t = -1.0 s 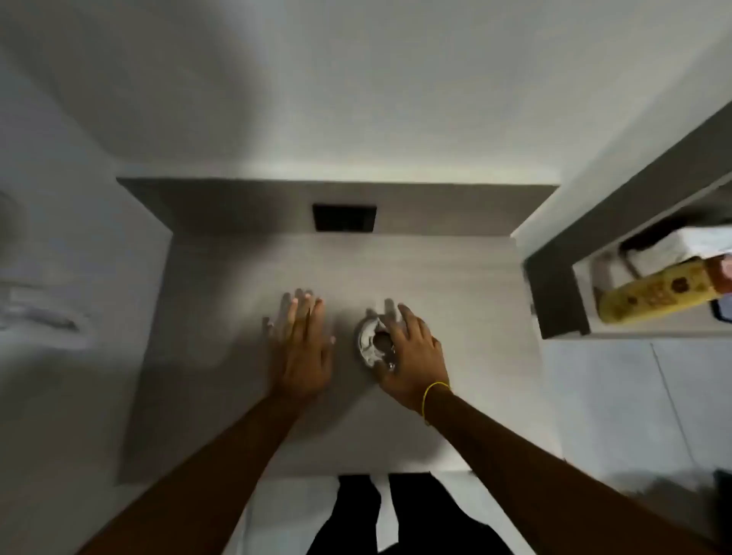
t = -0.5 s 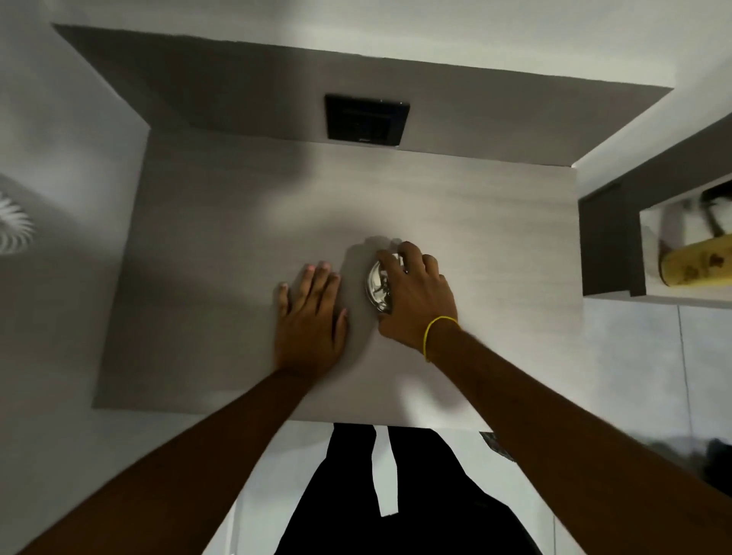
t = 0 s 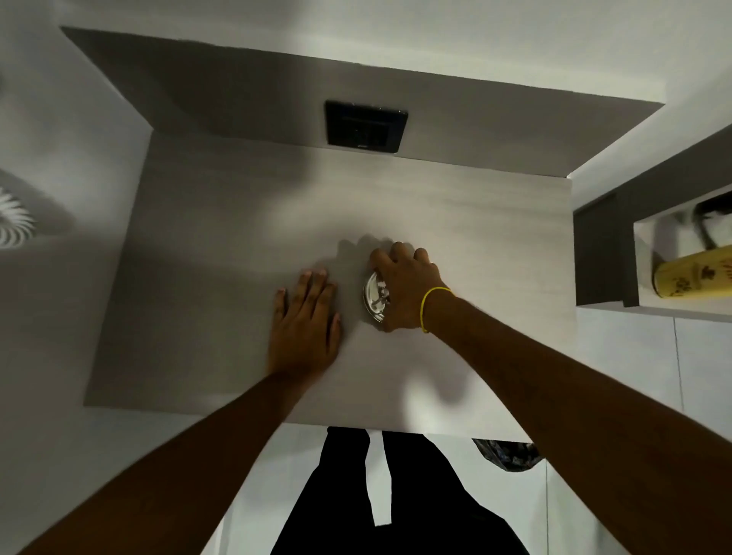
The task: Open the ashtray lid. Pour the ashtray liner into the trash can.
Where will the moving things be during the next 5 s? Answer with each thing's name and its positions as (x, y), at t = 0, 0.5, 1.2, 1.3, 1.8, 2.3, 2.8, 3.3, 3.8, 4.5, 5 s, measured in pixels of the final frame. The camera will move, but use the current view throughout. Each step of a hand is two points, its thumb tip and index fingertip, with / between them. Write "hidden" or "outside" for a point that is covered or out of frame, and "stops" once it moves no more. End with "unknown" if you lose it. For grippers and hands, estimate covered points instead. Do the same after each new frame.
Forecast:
round steel ashtray lid with center hole: (392, 294) (396, 289) (399, 289) (400, 288) (440, 283) (464, 283) stops
round steel ashtray bowl: (390, 298) (390, 298) (390, 298) (390, 298) (390, 298) (390, 298) (398, 293) (644, 379) (594, 457) (544, 437) (537, 428)
white ashtray liner: hidden hidden hidden hidden (393, 293) (393, 293) (386, 297) (603, 373) (548, 398) (510, 417) (510, 417)
left hand: (333, 313)/(327, 281) (333, 313)/(326, 285) (332, 312)/(325, 285) (332, 312)/(325, 284) (333, 312)/(325, 282) (331, 312)/(325, 282) (332, 321)/(328, 289) (511, 444)/(535, 427) (534, 421)/(573, 416) (546, 426)/(574, 415) (543, 429)/(571, 417)
right hand: (380, 329)/(376, 262) (378, 323)/(380, 260) (379, 323)/(379, 260) (378, 321)/(378, 258) (425, 316)/(436, 255) (442, 305)/(458, 252) (416, 308)/(414, 270) (634, 406)/(668, 365) (589, 462)/(620, 424) (543, 438)/(539, 405) (540, 433)/(534, 400)

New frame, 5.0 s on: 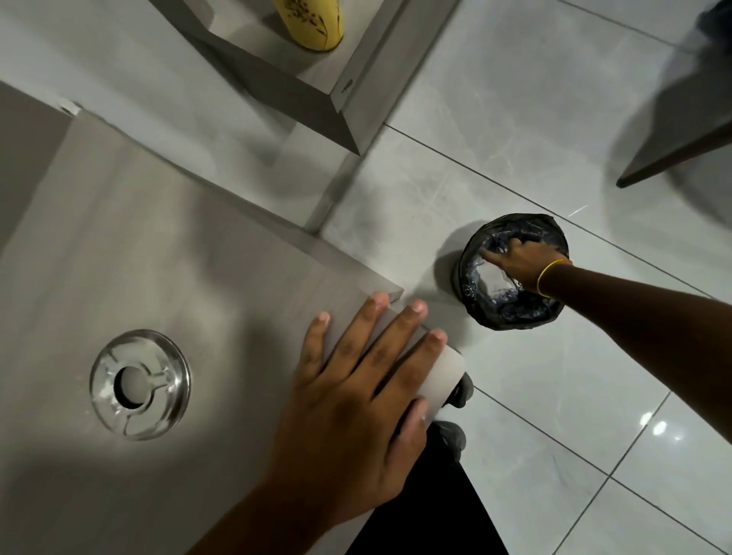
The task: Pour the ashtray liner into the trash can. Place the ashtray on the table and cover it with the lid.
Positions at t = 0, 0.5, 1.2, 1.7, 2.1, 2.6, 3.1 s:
round steel ashtray lid with center hole: (140, 385) (140, 385) (140, 385) (140, 385) (140, 385) (129, 381) (122, 401)
round steel ashtray bowl: (511, 270) (505, 260) (494, 274) (41, 481) (64, 515) stops
left hand: (414, 395)/(428, 326) (416, 399)/(430, 333) (365, 411)/(332, 344) outside/(49, 554) outside outside outside
right hand: (521, 267)/(480, 248) (510, 265)/(493, 251) (551, 285)/(534, 274) (77, 455)/(14, 466) (85, 495)/(49, 506) (107, 476)/(61, 400) (91, 509)/(59, 411)

